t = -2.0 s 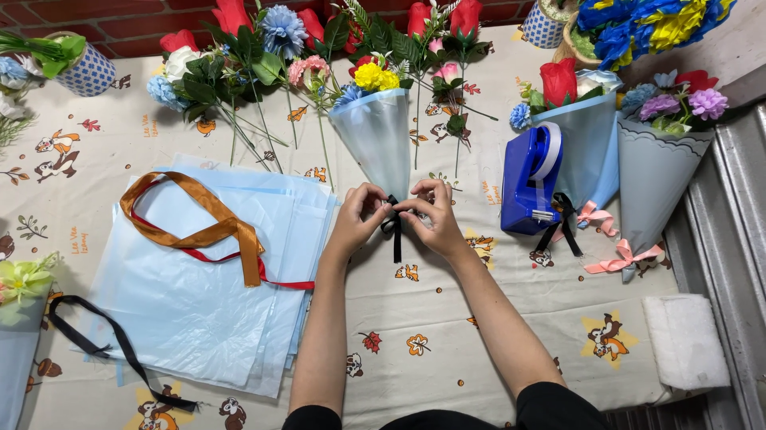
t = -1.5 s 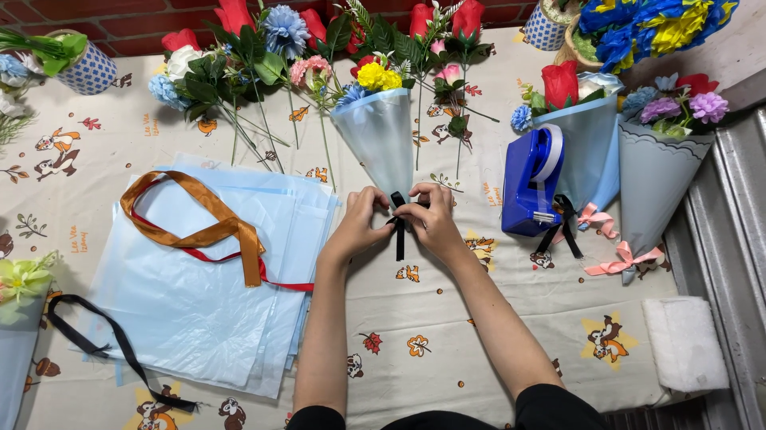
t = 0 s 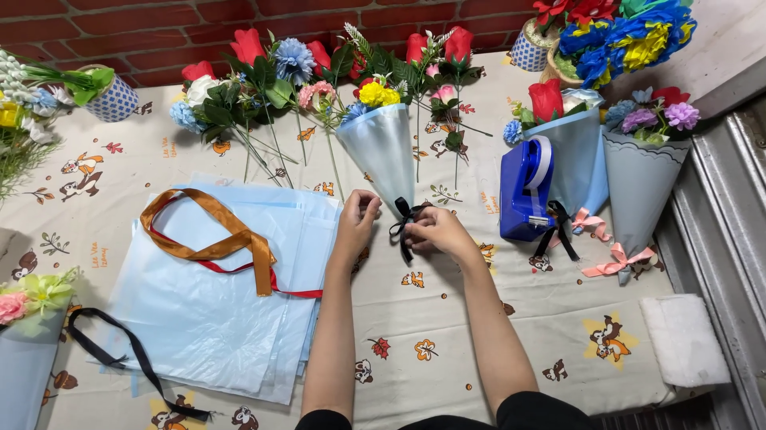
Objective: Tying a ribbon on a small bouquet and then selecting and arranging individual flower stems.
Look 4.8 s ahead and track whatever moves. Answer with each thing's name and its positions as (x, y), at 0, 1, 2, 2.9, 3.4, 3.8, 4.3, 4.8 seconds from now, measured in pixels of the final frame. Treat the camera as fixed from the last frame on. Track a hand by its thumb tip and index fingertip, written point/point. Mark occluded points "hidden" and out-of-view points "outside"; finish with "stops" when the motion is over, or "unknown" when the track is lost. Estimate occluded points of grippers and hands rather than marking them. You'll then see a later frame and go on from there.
blue-wrapped bouquet with yellow flower and black bow: (383, 148) (412, 169) (614, 134) (631, 169) (630, 166) (612, 169) stops
translucent pale wrapping sheet: (221, 284) (221, 284) (221, 284) (221, 284) (221, 284) (221, 284) (221, 284) (208, 292)
left hand: (377, 197)/(376, 199) (357, 192)/(355, 179) (359, 196)/(356, 181) (358, 197)/(355, 183) (364, 199)/(362, 183) (366, 196)/(365, 181) (344, 194)/(346, 180) (258, 242)/(243, 212)
right hand: (402, 228)/(409, 224) (456, 249)/(452, 238) (557, 239)/(561, 228) (572, 259)/(577, 249) (590, 255)/(602, 244) (613, 243)/(640, 242) (479, 180)/(479, 166) (282, 228)/(282, 211)

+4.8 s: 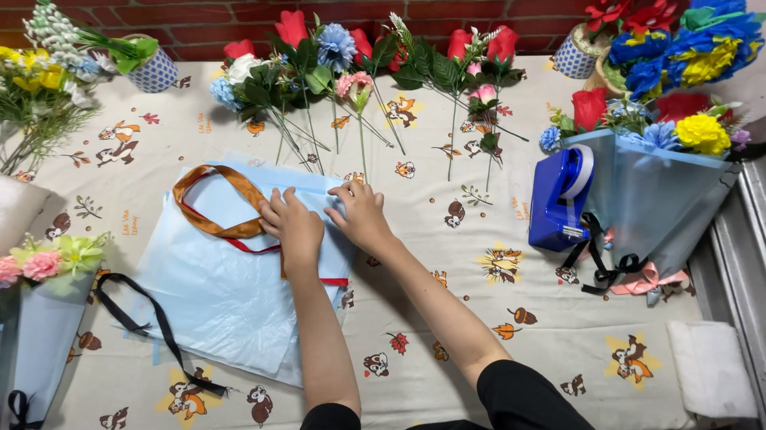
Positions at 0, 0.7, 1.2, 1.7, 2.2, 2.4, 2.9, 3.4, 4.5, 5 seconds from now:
translucent pale wrapping sheet: (251, 265) (281, 251) (355, 185) (422, 239) (419, 241) (420, 243) (442, 252) stops
gold satin ribbon: (225, 213) (239, 202) (217, 209) (241, 220) stops
red satin ribbon: (251, 251) (251, 251) (255, 261) (259, 266) stops
pink rosebud sprig: (486, 119) (486, 119) (486, 119) (486, 119) (486, 119) (486, 119) (486, 119) (486, 119) (486, 119) (508, 119)
left hand: (304, 223)/(292, 192) (302, 205)/(274, 179) (275, 217)/(252, 203) (312, 187)/(328, 168) (421, 209)/(431, 190) (398, 205)/(411, 184) (444, 207)/(441, 188) (437, 209)/(440, 188) stops
right hand: (329, 212)/(331, 196) (331, 194)/(332, 195) (452, 165)/(455, 161) (519, 213)/(536, 196) (435, 233)/(435, 200) (426, 245)/(424, 217) (450, 255)/(451, 224) (423, 273)/(426, 239) (487, 195)/(488, 177) (514, 159)/(513, 151)

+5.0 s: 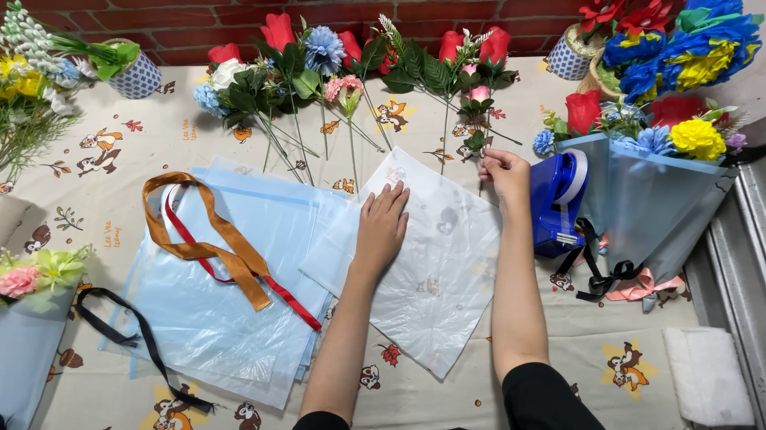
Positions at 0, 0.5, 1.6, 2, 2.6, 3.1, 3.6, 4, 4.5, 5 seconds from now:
pink rosebud sprig: (478, 119) (426, 128) (440, 119) (425, 121) (421, 124) (431, 122) (439, 124) (439, 125) (381, 123) (417, 121)
pink carnation stem: (347, 109) (347, 109) (351, 84) (404, 111) (402, 110) (420, 110) (416, 109) (414, 109) (359, 110) (398, 107)
left hand: (408, 213)/(409, 191) (407, 214)/(405, 189) (372, 172)/(368, 169) (407, 191)/(401, 186) (401, 190)/(401, 189) (408, 191)/(407, 190) (408, 192)/(408, 191) (402, 189)/(406, 192) (387, 186)/(389, 187) (404, 188)/(407, 190)
right hand: (485, 160)/(485, 152) (411, 179)/(412, 169) (425, 169)/(425, 156) (410, 178)/(412, 165) (405, 179)/(402, 172) (410, 177)/(415, 160) (407, 181)/(411, 160) (407, 183)/(409, 167) (497, 164)/(494, 155) (407, 177)/(407, 185)

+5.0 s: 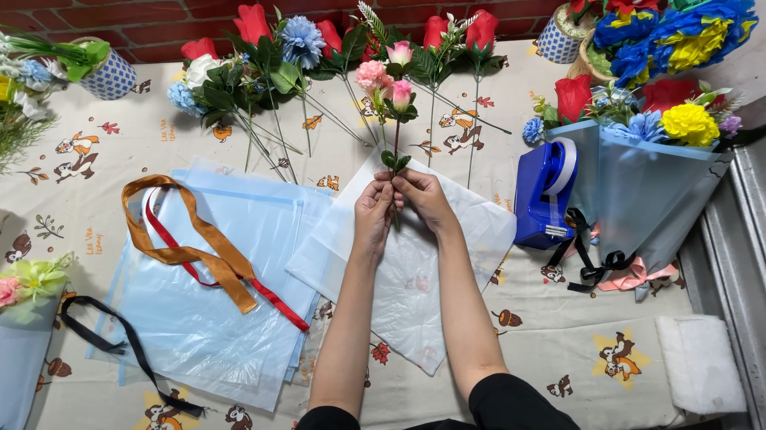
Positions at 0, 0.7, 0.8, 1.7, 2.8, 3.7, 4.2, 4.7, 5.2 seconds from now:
pink rosebud sprig: (399, 113) (471, 111) (465, 104) (443, 99) (437, 107) (457, 116) (438, 118) (444, 114) (420, 112)
pink carnation stem: (377, 100) (470, 93) (459, 90) (436, 76) (377, 95) (356, 95) (387, 92) (402, 94) (378, 93)
red rose stem: (257, 51) (257, 51) (257, 51) (279, 1) (373, 76) (366, 80) (386, 73) (416, 86) (399, 89)
left hand: (389, 183)/(393, 185) (376, 179)/(369, 166) (351, 167)/(339, 151) (314, 135)/(316, 123) (383, 178)/(385, 175) (377, 176)/(382, 175) (386, 176)/(392, 174) (397, 179)/(402, 179) (386, 179)/(395, 180)
right hand: (389, 174)/(389, 181) (415, 156)/(411, 159) (417, 155)/(413, 158) (408, 156)/(405, 152) (402, 161)/(401, 143) (410, 161)/(416, 140) (400, 162)/(397, 169) (396, 166)/(401, 171) (394, 172)/(399, 166)

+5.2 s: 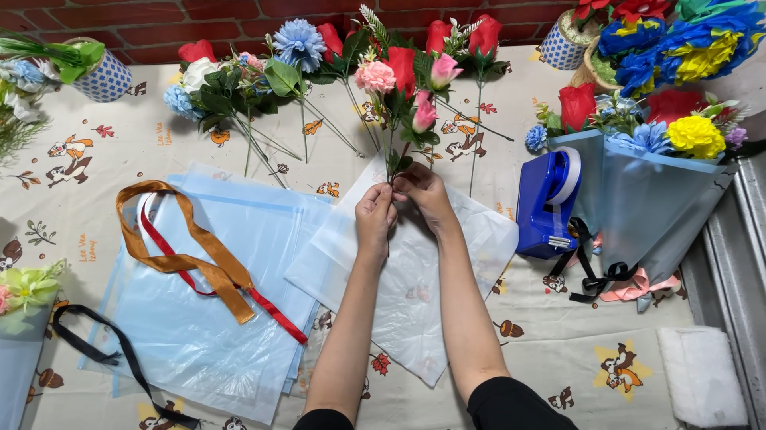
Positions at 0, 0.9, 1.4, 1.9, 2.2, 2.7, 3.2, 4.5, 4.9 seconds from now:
pink rosebud sprig: (421, 119) (415, 113) (383, 108) (406, 114) (404, 114) (378, 116) (381, 113) (437, 118) (446, 112)
pink carnation stem: (378, 99) (391, 93) (359, 99) (381, 100) (379, 100) (386, 87) (387, 85) (394, 100) (387, 101)
red rose stem: (400, 96) (420, 96) (389, 97) (395, 89) (399, 89) (412, 94) (407, 92) (401, 84) (407, 91)
left hand: (386, 186)/(395, 187) (402, 188)/(407, 192) (383, 187)/(388, 190) (395, 188)/(399, 192) (396, 188)/(402, 195) (397, 187)/(402, 196) (395, 188)/(400, 193) stops
right hand: (394, 179)/(399, 173) (400, 173)/(402, 176) (383, 183)/(381, 175) (394, 178)/(395, 180) (394, 182)/(398, 179) (391, 187)/(397, 193) (396, 180)/(397, 186) (403, 177)/(406, 181) (406, 170)/(407, 167)

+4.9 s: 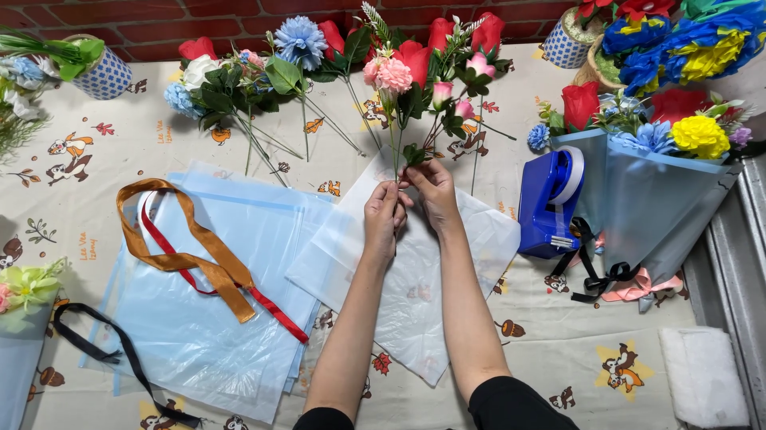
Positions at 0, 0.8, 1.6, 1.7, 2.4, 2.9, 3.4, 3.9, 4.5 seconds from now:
pink rosebud sprig: (449, 110) (425, 111) (327, 106) (326, 106) (345, 102) (351, 101) (341, 102) (335, 102) (354, 102)
pink carnation stem: (389, 98) (389, 96) (300, 108) (300, 110) (314, 102) (319, 100) (316, 100) (309, 104) (324, 103)
red rose stem: (409, 88) (413, 85) (317, 92) (316, 93) (332, 83) (338, 80) (337, 81) (329, 83) (341, 76)
red rose stem with fern: (485, 59) (485, 59) (485, 59) (485, 59) (487, 58) (487, 57) (485, 50) (383, 78) (382, 79)
left hand: (393, 181)/(404, 183) (397, 182)/(405, 187) (353, 179)/(361, 179) (353, 179)/(360, 179) (361, 177)/(368, 178) (364, 177)/(370, 178) (365, 177)/(376, 177) (367, 176)/(376, 172) (379, 176)/(386, 171)
right hand: (407, 168)/(409, 164) (402, 179)/(408, 176) (480, 159)/(487, 149) (488, 163)/(495, 153) (475, 176)/(481, 168) (489, 162)/(491, 150) (430, 191)/(434, 178) (391, 229)/(395, 216) (392, 237)/(392, 224)

